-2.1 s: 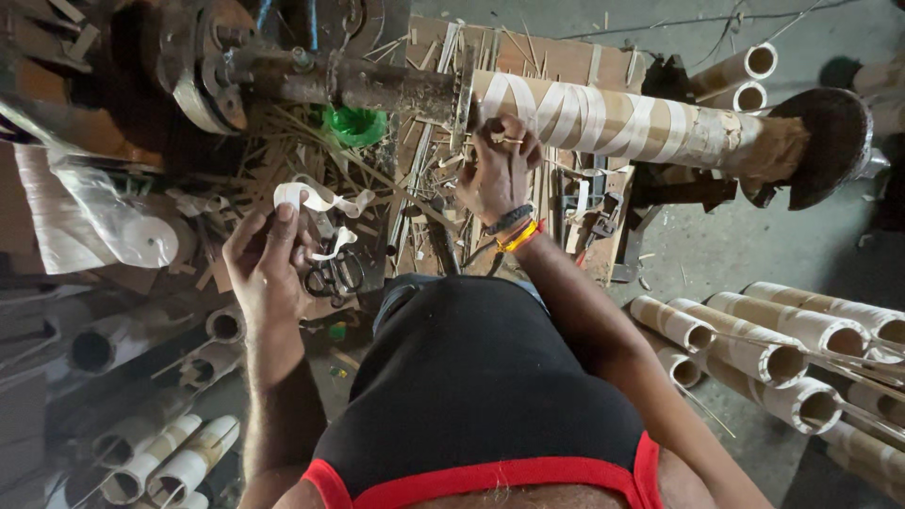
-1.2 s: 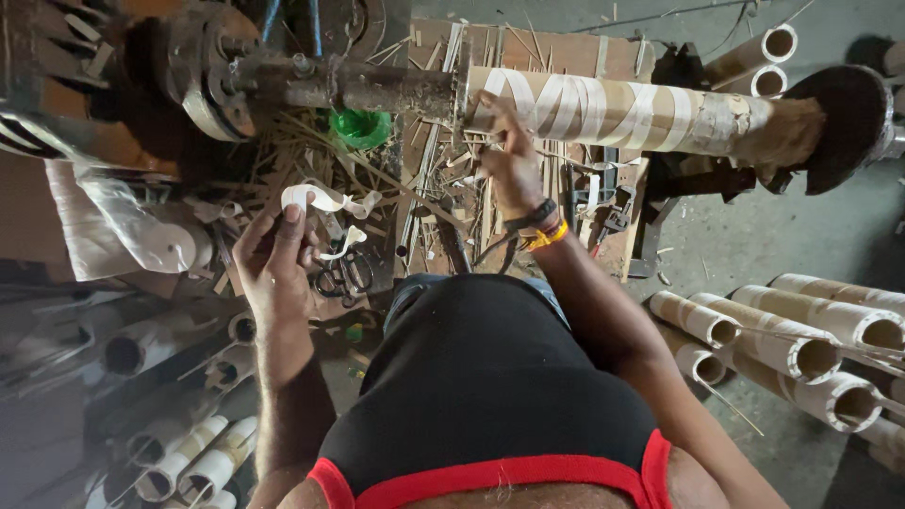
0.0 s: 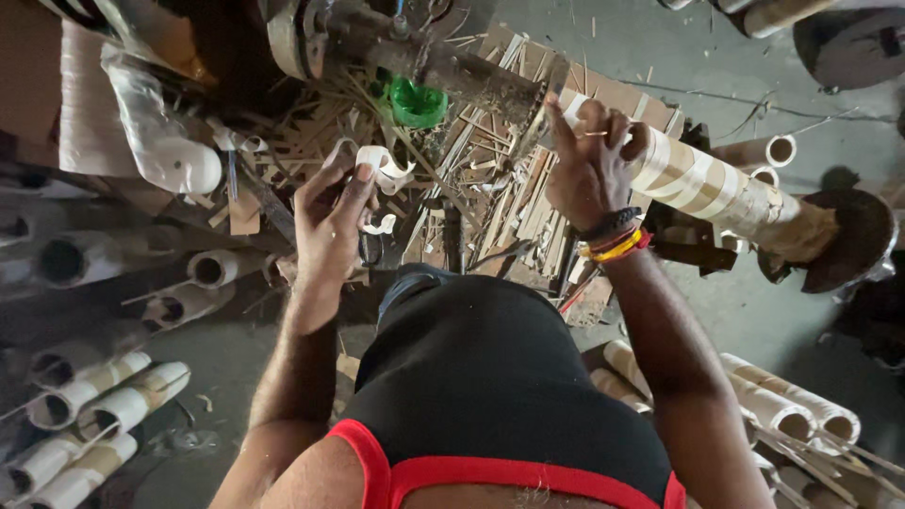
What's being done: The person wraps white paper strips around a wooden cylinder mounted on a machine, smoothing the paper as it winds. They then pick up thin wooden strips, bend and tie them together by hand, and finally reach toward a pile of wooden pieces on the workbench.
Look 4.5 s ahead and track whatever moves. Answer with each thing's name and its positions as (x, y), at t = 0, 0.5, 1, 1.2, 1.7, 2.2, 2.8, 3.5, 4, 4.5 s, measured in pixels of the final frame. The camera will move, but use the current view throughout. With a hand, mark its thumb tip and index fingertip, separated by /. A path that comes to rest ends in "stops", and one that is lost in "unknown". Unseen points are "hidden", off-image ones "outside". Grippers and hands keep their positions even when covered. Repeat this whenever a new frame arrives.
white paper strip: (372, 158) (354, 159) (332, 170) (354, 159) (343, 183) (391, 197) (434, 217) (447, 186) (470, 172) (607, 224)
left hand: (367, 172)/(374, 162) (345, 175)/(354, 159) (329, 182)/(342, 174) (351, 174)/(364, 167) (340, 193)/(344, 191) (388, 209)/(393, 198) (430, 229)/(436, 218) (445, 197)/(447, 192) (467, 185)/(468, 182) (558, 233)/(585, 225)
right hand: (570, 169)/(553, 103) (570, 112)/(543, 108) (571, 169)/(566, 111) (558, 179)/(552, 139) (691, 250)/(750, 201) (695, 251)/(751, 222) (775, 252)/(803, 225) (776, 251)/(804, 231) (753, 274)/(800, 228) (680, 273)/(666, 226)

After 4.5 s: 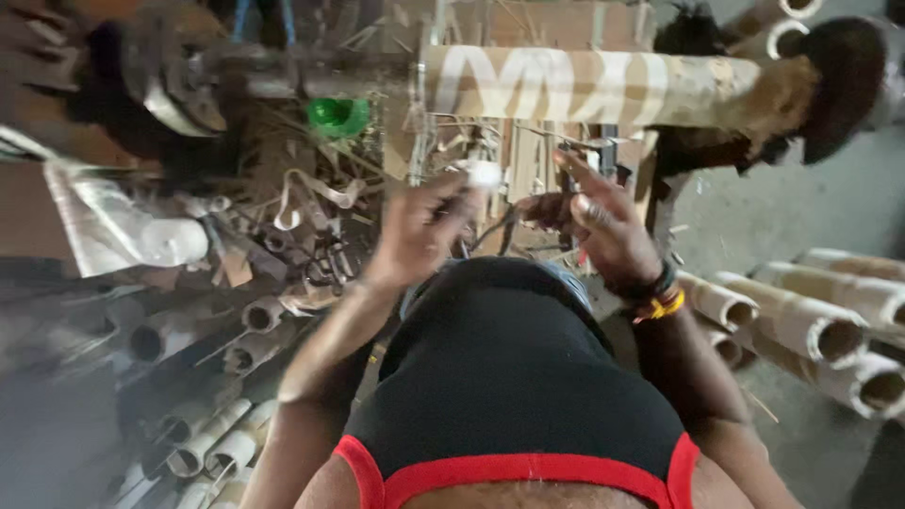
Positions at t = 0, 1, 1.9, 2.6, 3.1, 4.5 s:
white paper strip: (484, 174) (612, 160) (607, 102) (618, 101) (618, 103) (597, 103)
left hand: (429, 202)/(466, 183) (468, 204)/(468, 208) (458, 89)/(441, 83) (466, 87)/(439, 71) (469, 92)/(437, 79) (436, 81)/(419, 61)
right hand: (583, 199)/(568, 151) (772, 116)/(859, 54) (787, 89)/(844, 64) (796, 98)/(841, 80) (628, 140)/(676, 92) (467, 149)/(485, 91)

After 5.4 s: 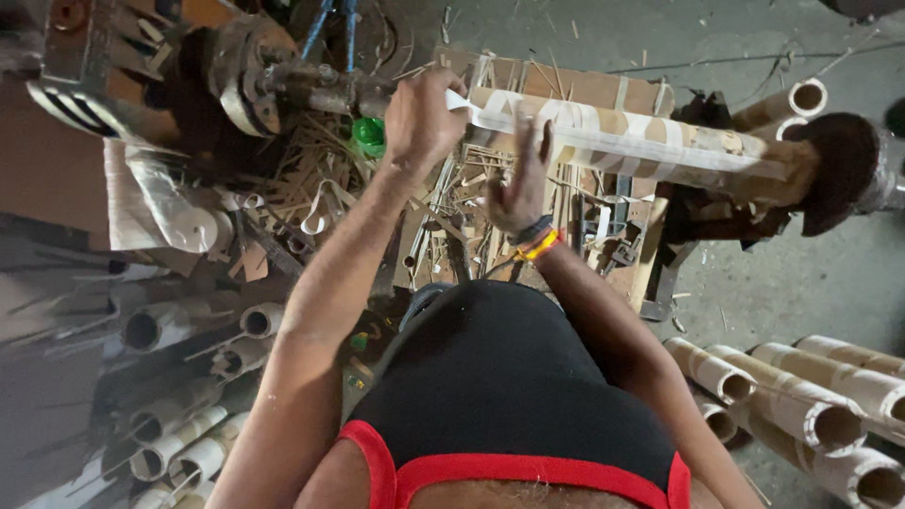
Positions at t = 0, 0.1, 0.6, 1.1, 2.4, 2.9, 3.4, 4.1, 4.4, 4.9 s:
left hand: (464, 111)/(460, 93) (464, 110)/(461, 92) (467, 111)/(465, 95) (446, 109)/(452, 90) (477, 172)/(471, 121) (474, 180)/(471, 122) (472, 177)/(464, 128) (473, 164)/(415, 104) (478, 166)/(426, 102) (480, 184)/(465, 120)
right hand: (486, 162)/(525, 101) (490, 165)/(552, 104) (460, 159)/(530, 74) (449, 161)/(512, 71) (502, 128)/(531, 47) (483, 92)/(496, 7) (462, 92)/(460, 28) (455, 115)/(469, 36) (457, 119)/(463, 31) (461, 80)/outside

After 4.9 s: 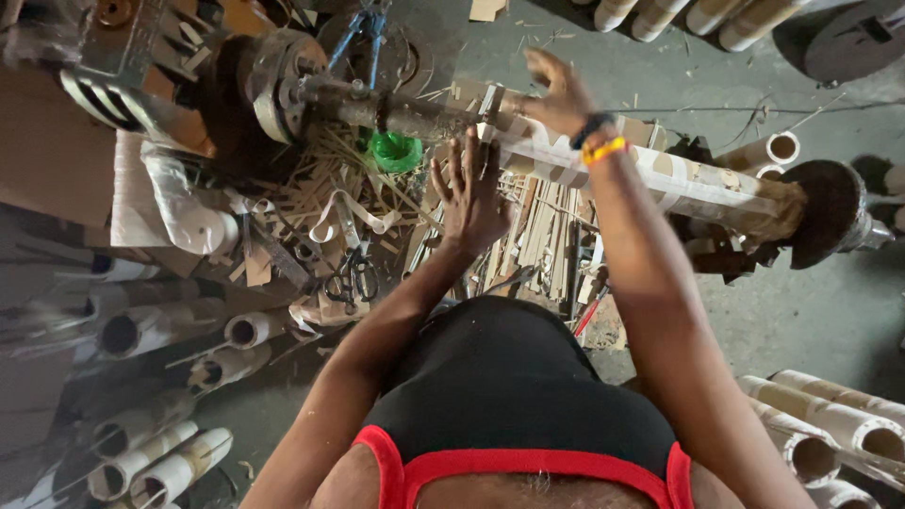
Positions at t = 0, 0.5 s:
left hand: (498, 203)/(490, 142) (493, 197)/(520, 138)
right hand: (493, 105)/(519, 33) (601, 175)/(632, 132)

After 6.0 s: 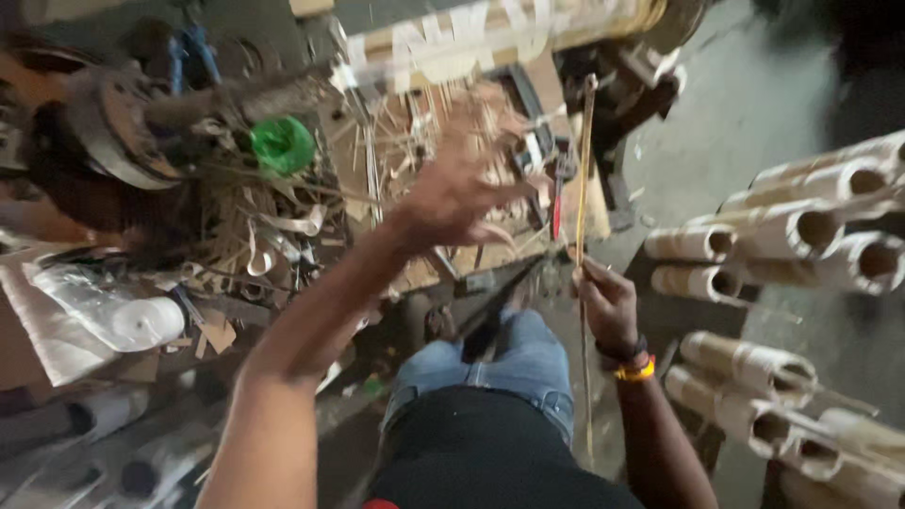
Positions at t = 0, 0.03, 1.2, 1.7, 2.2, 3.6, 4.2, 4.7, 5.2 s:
long thin wooden strip: (581, 254) (584, 248) (664, 351) (656, 345) (641, 331) (571, 250) (604, 259) (624, 270) (621, 277)
left hand: (514, 238)/(535, 168) (524, 247)/(558, 177) (658, 351)/(776, 264) (637, 293)/(673, 211) (628, 333)/(663, 300) (555, 190)/(558, 184) (590, 238)/(595, 217) (602, 238)/(616, 230) (594, 245)/(615, 232)
right hand: (581, 279)/(575, 257) (583, 280)/(576, 257) (654, 350)/(642, 322) (646, 354)/(651, 342) (630, 334)/(632, 330) (480, 203)/(499, 189) (479, 293)/(489, 269) (524, 239)/(565, 231) (534, 228)/(585, 233)

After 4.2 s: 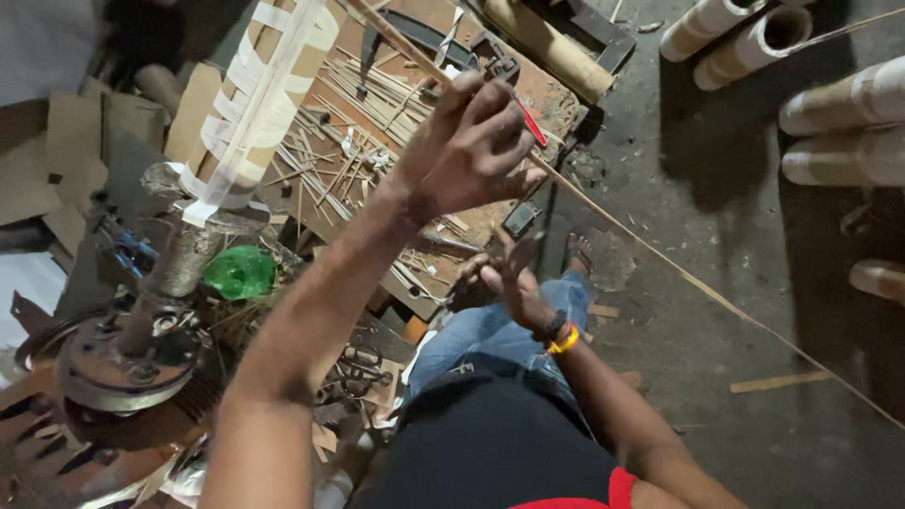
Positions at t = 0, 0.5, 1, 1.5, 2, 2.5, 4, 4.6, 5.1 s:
long thin wooden strip: (559, 178) (583, 180) (578, 199) (574, 210) (568, 205) (567, 196) (538, 213) (572, 232) (583, 232)
red-handled knife: (532, 124) (532, 124) (532, 124) (532, 124) (532, 124) (524, 115) (536, 168) (559, 175) (578, 160)
left hand: (529, 167)/(515, 144) (535, 164)/(538, 149) (525, 185)/(531, 160) (520, 194)/(526, 164) (523, 189)/(519, 165) (536, 183)/(540, 156) (474, 216)/(484, 200) (506, 238)/(525, 221) (539, 243)/(553, 234)
right hand: (487, 275)/(482, 244) (480, 205)/(515, 163) (481, 187)/(533, 154) (471, 165)/(496, 126) (475, 155)/(499, 116) (481, 136)/(505, 98) (471, 165)/(480, 127) (498, 287)/(496, 248) (479, 328)/(476, 302)

